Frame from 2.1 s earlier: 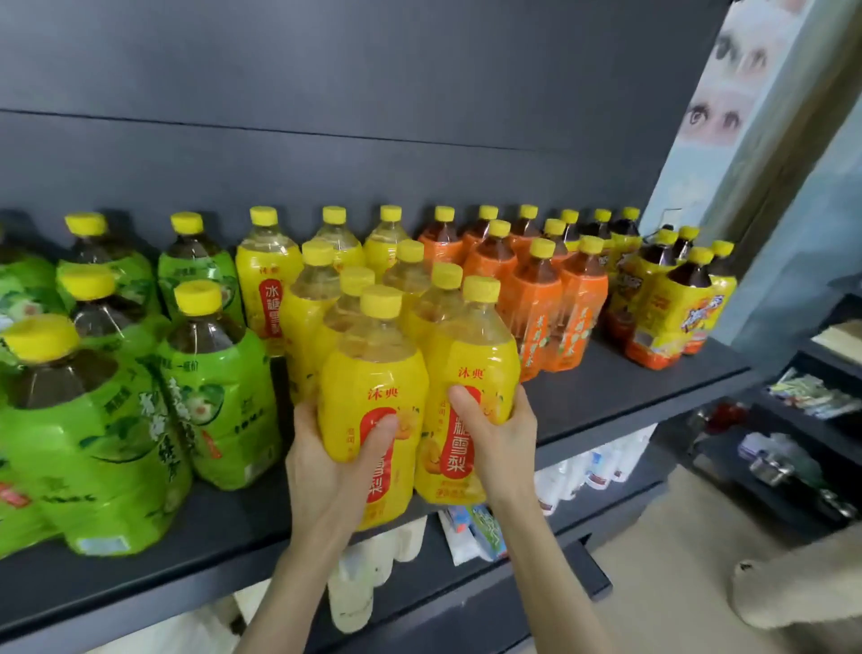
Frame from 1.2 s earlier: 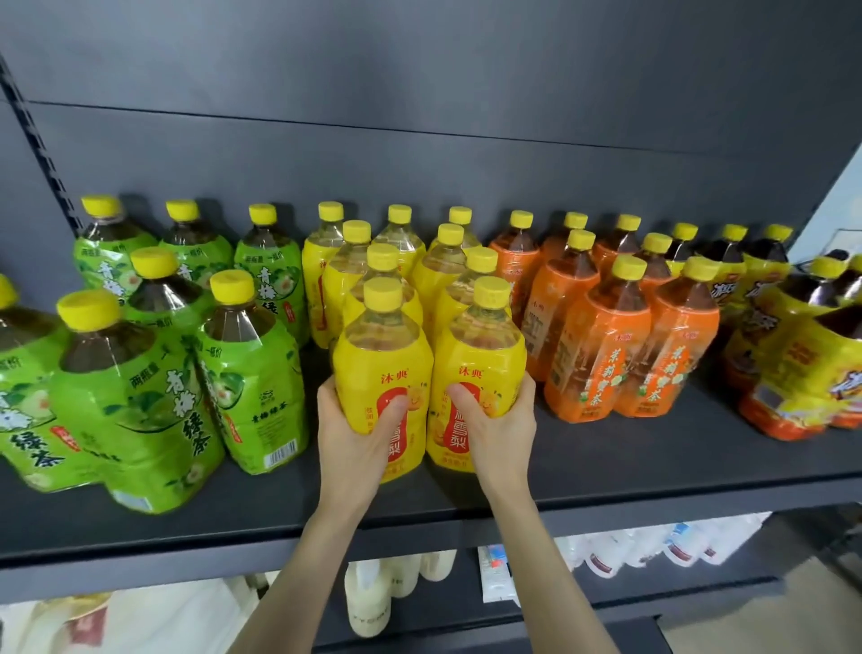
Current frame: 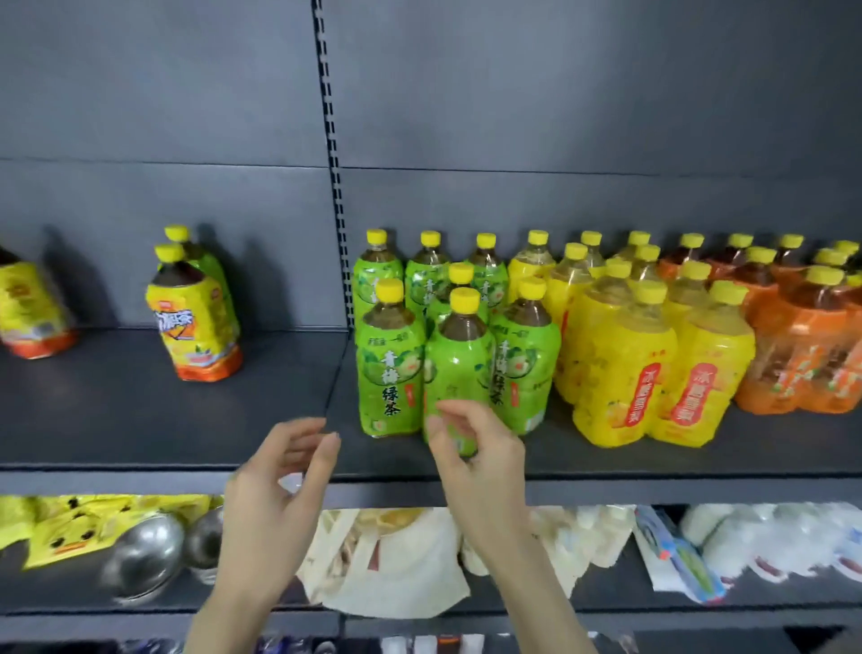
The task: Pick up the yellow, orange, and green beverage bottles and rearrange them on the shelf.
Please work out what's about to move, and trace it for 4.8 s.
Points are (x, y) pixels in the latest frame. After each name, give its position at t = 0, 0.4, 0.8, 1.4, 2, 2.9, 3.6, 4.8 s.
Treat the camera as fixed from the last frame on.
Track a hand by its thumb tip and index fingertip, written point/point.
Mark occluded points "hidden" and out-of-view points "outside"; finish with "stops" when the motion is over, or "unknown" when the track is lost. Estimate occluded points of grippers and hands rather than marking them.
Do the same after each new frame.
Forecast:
yellow-label iced tea bottle: (193, 317) (193, 317) (193, 317) (168, 315) (70, 321) (62, 332) (173, 461) outside
yellow-label iced tea bottle: (27, 303) (27, 303) (27, 303) (27, 303) (27, 303) outside (91, 412) outside
left hand: (334, 440)/(333, 429) (136, 407)/(131, 398) (129, 340)/(122, 332) (126, 311)/(144, 301) outside outside (16, 385)/(101, 386) outside
right hand: (430, 417)/(432, 404) (243, 386)/(244, 376) (199, 325)/(202, 318) (144, 299)/(171, 281) (33, 305)/(83, 290) (29, 308)/(65, 315) (109, 424)/(195, 444) outside

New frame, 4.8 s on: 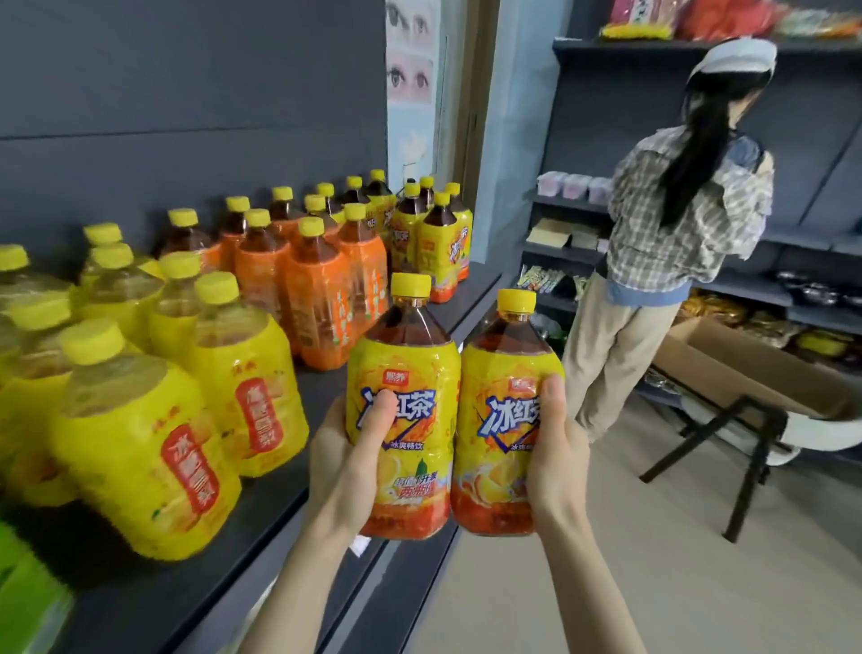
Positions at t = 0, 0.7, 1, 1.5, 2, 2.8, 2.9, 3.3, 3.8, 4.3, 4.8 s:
yellow-label iced tea bottle: (508, 418) (501, 265) (487, 244) (468, 242) (444, 244) (435, 244) (436, 244) (435, 246) (435, 246) hidden hidden
yellow-label iced tea bottle: (403, 411) (455, 277) (448, 258) (432, 263) (403, 264) (402, 260) (405, 259) (407, 263) (407, 263) (407, 263) hidden
left hand: (386, 396)/(397, 380) (461, 255)/(438, 261) (460, 246)/(437, 257) (457, 253)/(423, 268) (424, 260)/(399, 264) (434, 255)/(390, 268) (436, 254)/(393, 263) (442, 269)/(431, 267) (415, 328)/(407, 325) (126, 650)/(87, 645) unknown
right hand: (551, 379)/(502, 405) (519, 238)/(492, 269) (505, 219)/(479, 248) (483, 230)/(474, 247) (466, 226)/(443, 230) (452, 233)/(438, 232) (453, 233)/(438, 232) (467, 249)/(460, 244) (425, 290)/(417, 290) (227, 469)/(211, 464) unknown

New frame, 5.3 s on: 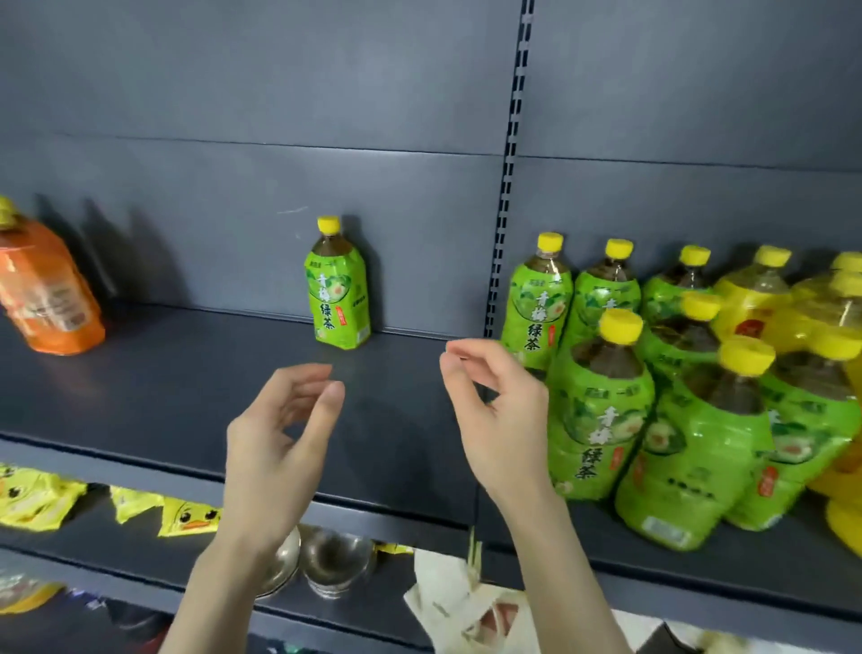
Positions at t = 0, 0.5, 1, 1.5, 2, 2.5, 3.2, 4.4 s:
green plum tea bottle: (337, 286) (337, 286) (337, 286) (312, 290) (185, 304) (127, 302) (111, 303) (98, 314)
left hand: (337, 385)/(337, 372) (257, 331)/(255, 324) (304, 285)/(308, 279) (277, 287)/(296, 281) (137, 304)/(164, 291) (19, 307)/outside outside outside
right hand: (447, 357)/(443, 351) (329, 316)/(325, 312) (326, 277)/(359, 270) (296, 282)/(322, 269) (152, 296)/(186, 279) (90, 293)/(129, 276) (63, 295)/(122, 283) (37, 306)/(100, 303)

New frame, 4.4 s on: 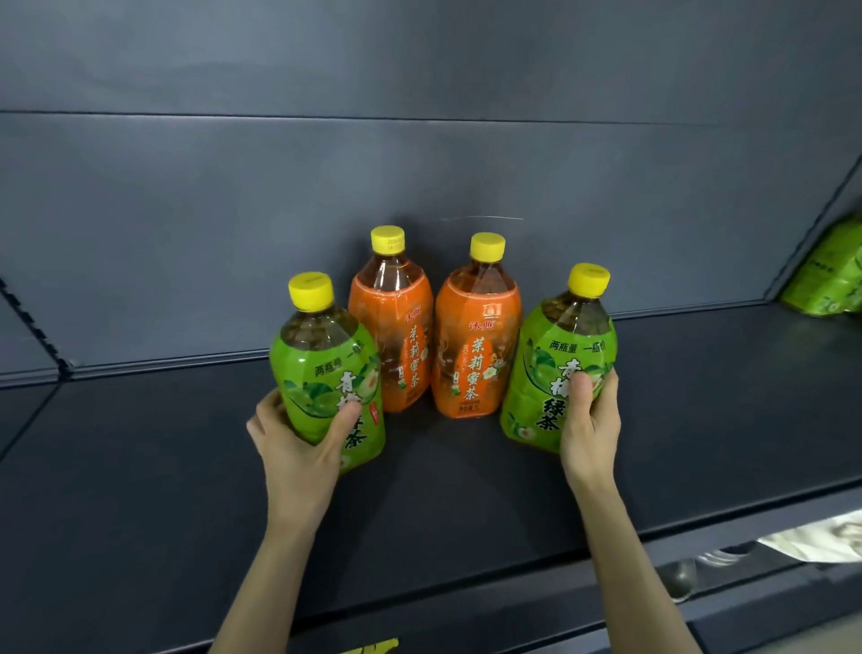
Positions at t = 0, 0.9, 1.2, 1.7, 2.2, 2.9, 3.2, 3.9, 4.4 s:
green plum tea bottle: (558, 364) outside outside outside outside outside outside outside outside
green plum tea bottle: (327, 378) (836, 511) outside outside outside outside outside outside outside
left hand: (357, 407)/(298, 383) outside/(754, 481) outside outside outside outside outside outside outside
right hand: (580, 371)/(577, 349) outside outside outside outside outside outside outside outside

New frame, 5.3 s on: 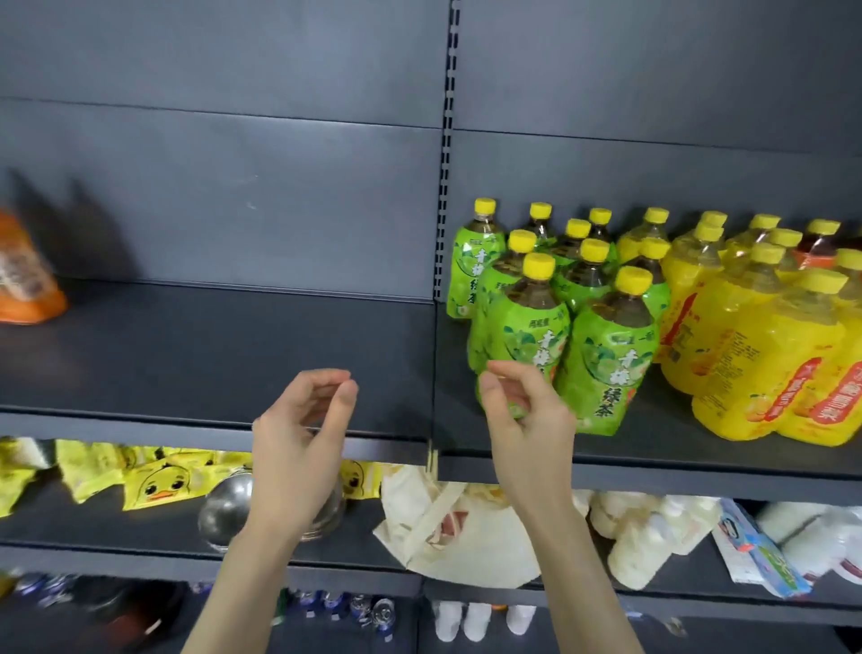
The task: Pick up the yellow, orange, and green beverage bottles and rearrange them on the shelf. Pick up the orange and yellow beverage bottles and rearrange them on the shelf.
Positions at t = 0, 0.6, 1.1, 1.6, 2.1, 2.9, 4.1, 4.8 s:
orange jasmine tea bottle: (20, 272) (20, 272) (20, 272) (20, 272) (32, 259) (74, 302) (649, 527) outside
orange jasmine tea bottle: hidden outside outside outside outside outside (522, 428) outside
left hand: (350, 384)/(356, 381) outside/(4, 358) outside outside outside outside (498, 372)/(536, 380) outside
right hand: (484, 375)/(481, 366) (125, 346)/(113, 336) (62, 257)/(61, 250) outside/(4, 230) outside/(1, 218) outside/(51, 267) (695, 491)/(656, 516) outside

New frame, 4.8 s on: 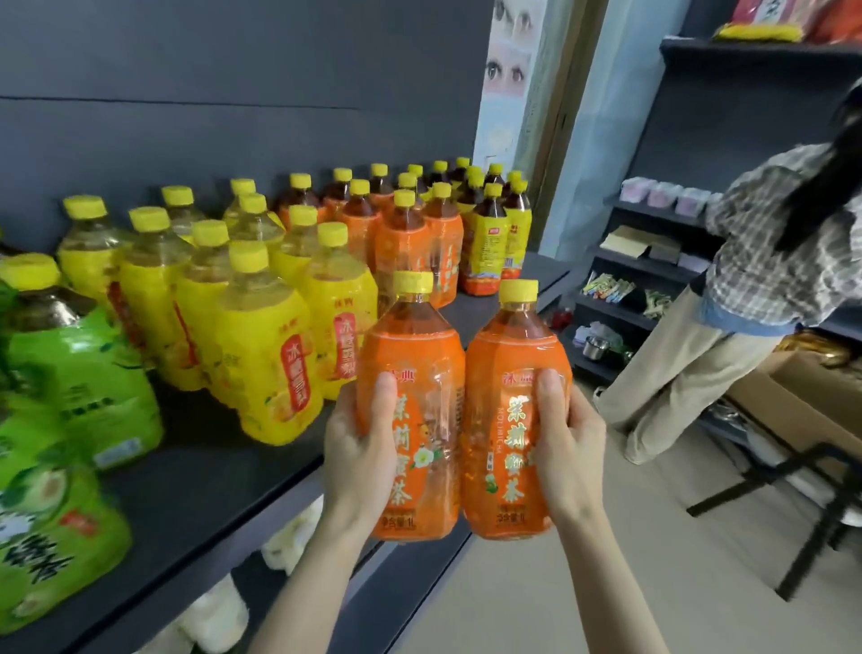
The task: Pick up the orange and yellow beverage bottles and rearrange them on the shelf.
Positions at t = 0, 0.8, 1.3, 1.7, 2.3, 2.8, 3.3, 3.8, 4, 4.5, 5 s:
yellow-label iced tea bottle: hidden (516, 230) (516, 230) (516, 230) (516, 230) (516, 230) (512, 232) (524, 236) (529, 232) stops
orange jasmine tea bottle: (516, 415) (475, 270) (451, 264) (444, 263) stops
orange jasmine tea bottle: (411, 411) (428, 283) (423, 278) (412, 278) (422, 273) stops
left hand: (387, 372)/(388, 357) (435, 268)/(396, 274) (440, 270)/(387, 275) (424, 269)/(376, 271) (442, 299)/(410, 294) (513, 231)/(512, 224) (515, 215)/(472, 216) (517, 219)/(501, 209) (523, 217)/(498, 209) (516, 226)/(483, 214) (509, 229)/(471, 230)
right hand: (543, 373)/(528, 411) (488, 249)/(476, 247) (466, 250)/(457, 243) (464, 248)/(451, 240) (477, 258)/(466, 252) (541, 215)/(536, 215) (530, 211)/(522, 194) (542, 215)/(539, 198) (544, 211)/(548, 194) (567, 207)/(561, 202) (486, 223)/(487, 209)

